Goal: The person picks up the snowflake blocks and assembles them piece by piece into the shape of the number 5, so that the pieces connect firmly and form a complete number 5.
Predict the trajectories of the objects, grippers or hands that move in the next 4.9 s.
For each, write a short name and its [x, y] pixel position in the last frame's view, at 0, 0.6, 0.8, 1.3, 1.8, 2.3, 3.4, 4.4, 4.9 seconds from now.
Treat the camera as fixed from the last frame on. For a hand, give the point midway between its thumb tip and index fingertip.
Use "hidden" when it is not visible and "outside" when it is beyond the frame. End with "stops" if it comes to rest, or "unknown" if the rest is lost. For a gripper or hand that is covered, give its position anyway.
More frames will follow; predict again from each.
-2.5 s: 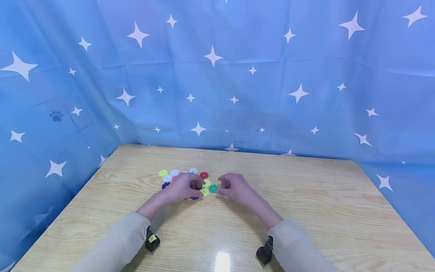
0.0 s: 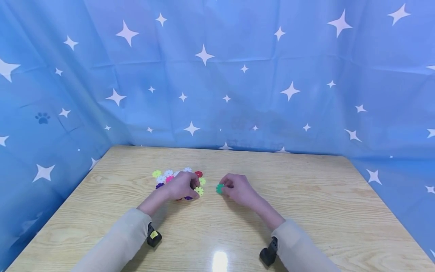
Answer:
green snowflake block: [220, 189] [230, 185] [230, 184] [231, 184] [230, 183] [228, 180] [228, 180] [227, 180] [231, 179]
yellow snowflake block: [199, 191] [205, 194] [208, 192] [218, 188] [221, 184] [221, 182] stops
left hand: [204, 193] [209, 193] [212, 191] [222, 188] [224, 184] [224, 183] stops
right hand: [226, 188] [237, 181] [237, 181] [238, 181] [236, 180] [235, 178] [235, 179] [235, 179] [231, 179]

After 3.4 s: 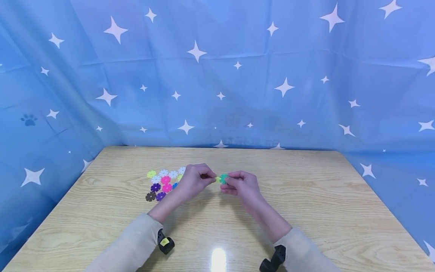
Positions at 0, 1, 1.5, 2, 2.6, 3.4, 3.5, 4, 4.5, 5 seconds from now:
yellow snowflake block: [198, 180] [198, 180] [198, 180] [198, 180] [198, 180] [197, 181] [197, 181] [194, 180] [198, 182] [206, 182]
left hand: [221, 180] [219, 179] [221, 179] [217, 178] [204, 179] [204, 181] [204, 181] [202, 183] [205, 180] [212, 181]

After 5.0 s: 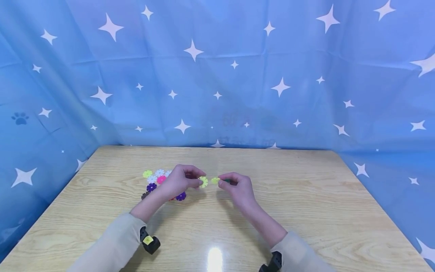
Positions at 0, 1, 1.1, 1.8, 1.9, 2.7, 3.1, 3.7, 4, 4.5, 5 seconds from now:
yellow snowflake block: [215, 181] [214, 183] [214, 182] [217, 179] [218, 178] [225, 181] [225, 181] [224, 182] [224, 183] [222, 186] [221, 186]
yellow snowflake block: [203, 181] [207, 183] [207, 183] [210, 180] [212, 180] [216, 182] [216, 182] [215, 182] [214, 184] [212, 186] [212, 187]
left hand: [209, 180] [212, 180] [212, 179] [216, 176] [217, 175] [218, 180] [209, 183] [188, 196] stops
right hand: [223, 181] [221, 183] [221, 183] [224, 181] [225, 179] [221, 183] [221, 183] [221, 184] [220, 185] [218, 187] [218, 188]

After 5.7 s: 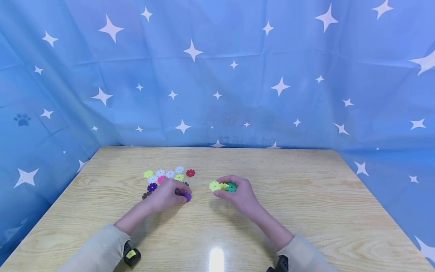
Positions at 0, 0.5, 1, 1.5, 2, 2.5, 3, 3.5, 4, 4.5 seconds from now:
purple snowflake block: [187, 197] [194, 197] [200, 190] [203, 191] [206, 192] [207, 189] [205, 190] [209, 189] stops
left hand: [194, 199] [201, 195] [205, 190] [208, 191] [211, 193] [211, 190] [209, 190] [211, 189] [215, 192] [209, 191]

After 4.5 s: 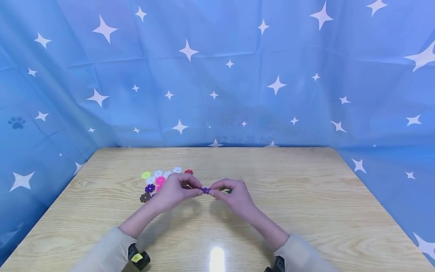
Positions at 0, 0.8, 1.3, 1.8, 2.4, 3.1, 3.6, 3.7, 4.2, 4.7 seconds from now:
purple snowflake block: [206, 190] [207, 192] [204, 194] [206, 189] [213, 182] [210, 188] [208, 190] stops
red snowflake block: hidden [170, 197] [170, 196] [170, 196] [179, 201] [193, 189] [199, 187] stops
left hand: [207, 191] [174, 197] [176, 198] [177, 201] [187, 200] [198, 188] [205, 186] stops
right hand: [214, 191] [216, 193] [213, 195] [215, 190] [223, 182] [218, 188] [216, 189] stops

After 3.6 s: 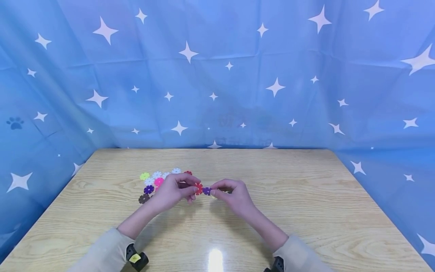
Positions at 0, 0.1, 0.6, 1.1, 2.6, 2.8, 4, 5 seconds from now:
green snowflake block: hidden hidden hidden hidden hidden [223, 210] [221, 226] [223, 227]
yellow snowflake block: hidden hidden hidden hidden hidden [219, 204] [219, 219] [221, 219]
yellow snowflake block: hidden hidden hidden hidden hidden [211, 199] [215, 209] [219, 209]
purple snowflake block: [207, 191] [207, 191] [208, 193] [208, 193] [204, 191] [206, 194] [212, 202] [218, 201]
red snowflake block: [198, 188] [199, 188] [199, 190] [200, 190] [198, 188] [198, 188] [210, 192] [216, 192]
left hand: [204, 187] [204, 187] [205, 188] [205, 188] [203, 186] [203, 187] [198, 189] [187, 188]

